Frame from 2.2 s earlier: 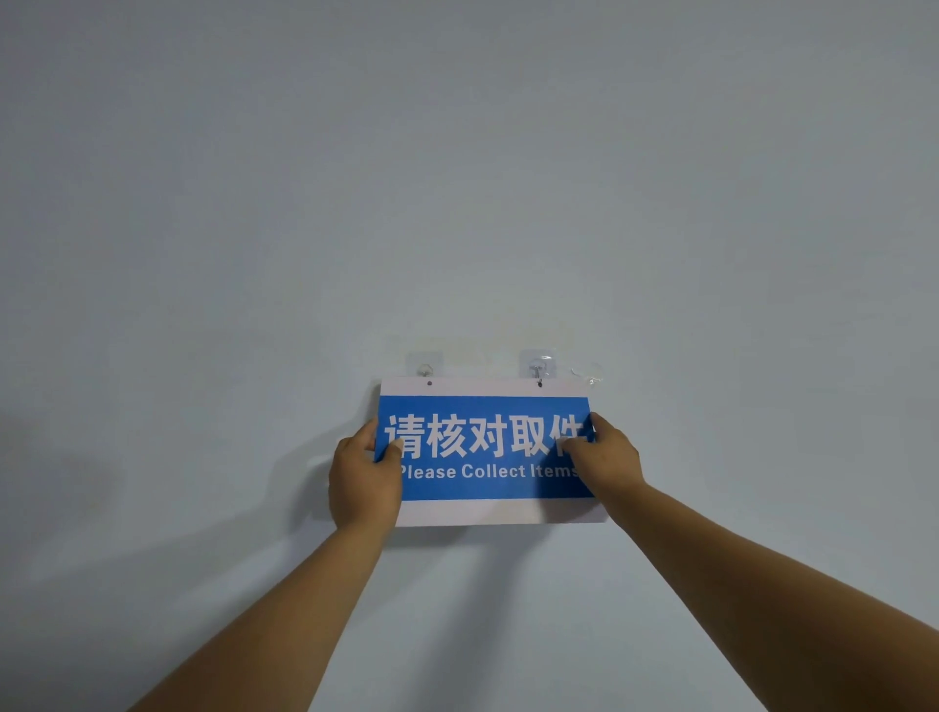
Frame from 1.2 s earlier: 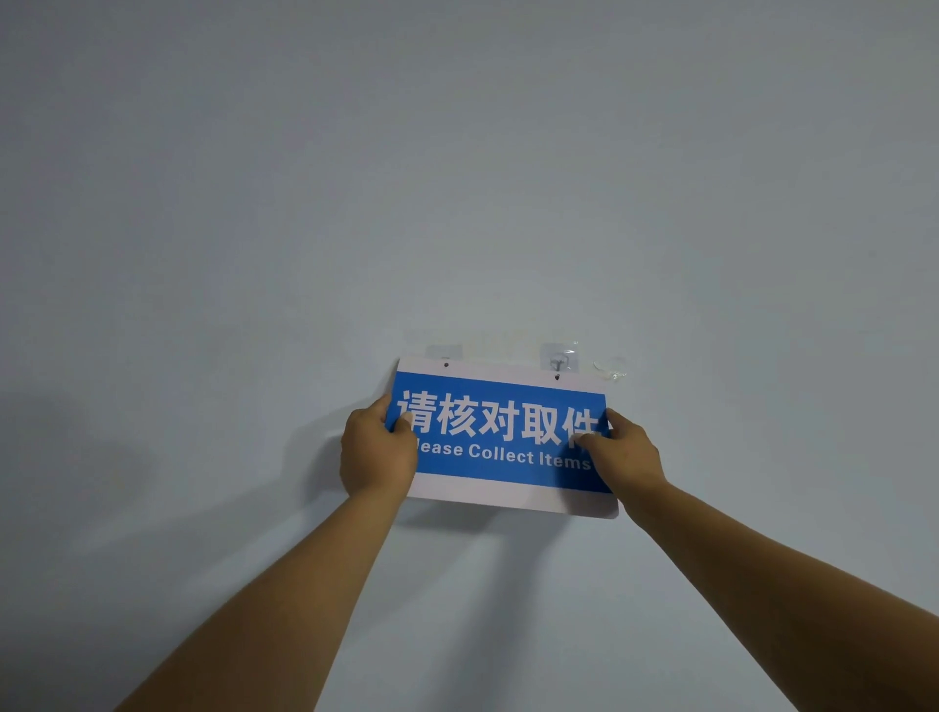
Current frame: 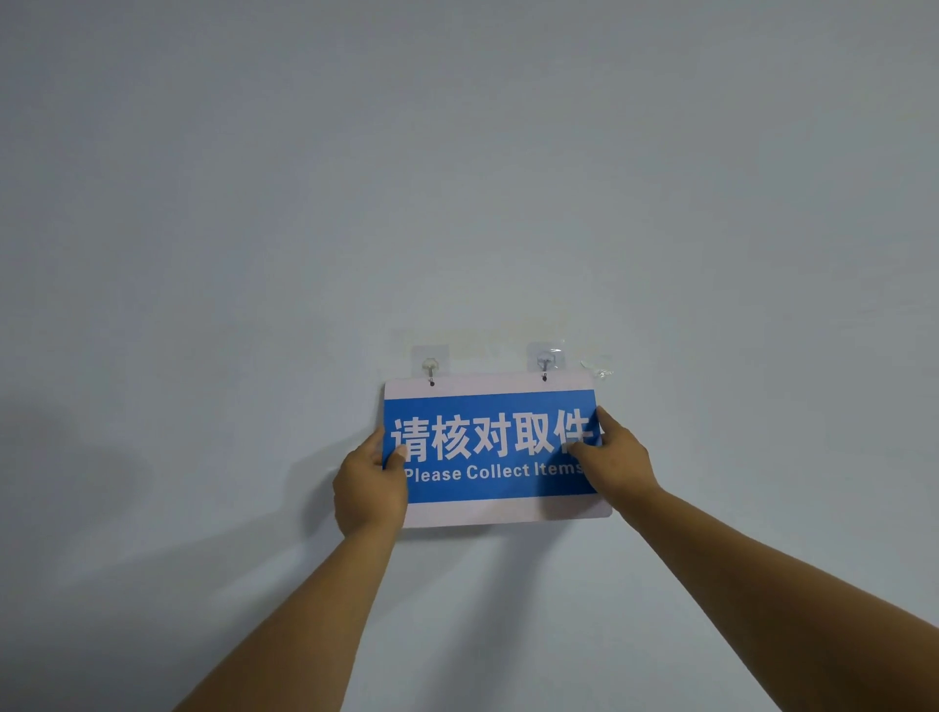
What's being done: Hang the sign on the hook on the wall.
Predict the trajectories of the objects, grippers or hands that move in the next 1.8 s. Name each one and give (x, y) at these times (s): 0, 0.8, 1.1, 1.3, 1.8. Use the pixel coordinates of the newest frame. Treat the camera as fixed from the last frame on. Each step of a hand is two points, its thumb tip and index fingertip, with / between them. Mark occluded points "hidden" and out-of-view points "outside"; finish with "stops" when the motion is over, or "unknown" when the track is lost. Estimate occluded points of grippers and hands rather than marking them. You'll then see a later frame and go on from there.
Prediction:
left hand: (398, 445)/(392, 429) (400, 455)/(389, 445) (404, 460)/(398, 452) stops
right hand: (572, 442)/(580, 421) (562, 462)/(591, 430) (568, 456)/(594, 424) (561, 466)/(588, 433) (567, 481)/(589, 443)

